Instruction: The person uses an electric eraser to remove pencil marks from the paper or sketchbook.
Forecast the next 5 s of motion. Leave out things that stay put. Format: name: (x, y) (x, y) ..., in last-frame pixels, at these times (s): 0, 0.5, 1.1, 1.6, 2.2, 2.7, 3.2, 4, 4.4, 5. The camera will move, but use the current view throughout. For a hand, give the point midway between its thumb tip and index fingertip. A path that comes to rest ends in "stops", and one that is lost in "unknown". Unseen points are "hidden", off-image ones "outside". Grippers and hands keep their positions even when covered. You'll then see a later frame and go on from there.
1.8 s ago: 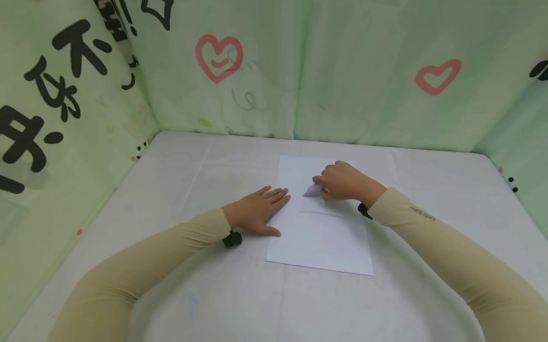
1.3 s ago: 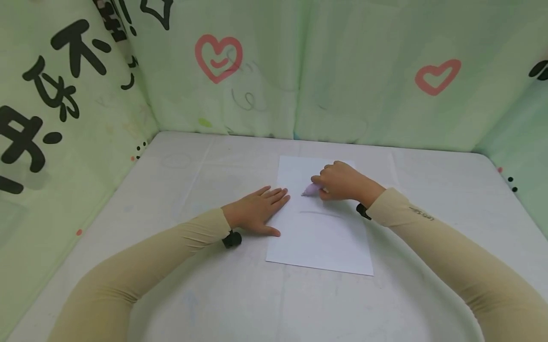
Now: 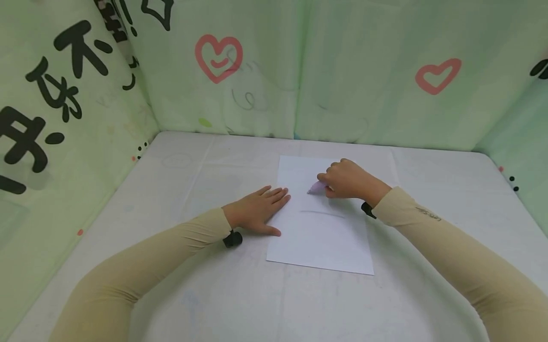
lilac electric eraser: (319, 187) (341, 173) (367, 195) (367, 210) (361, 214) stops
right hand: (336, 184) (355, 177) (380, 198) (381, 213) (376, 215) stops

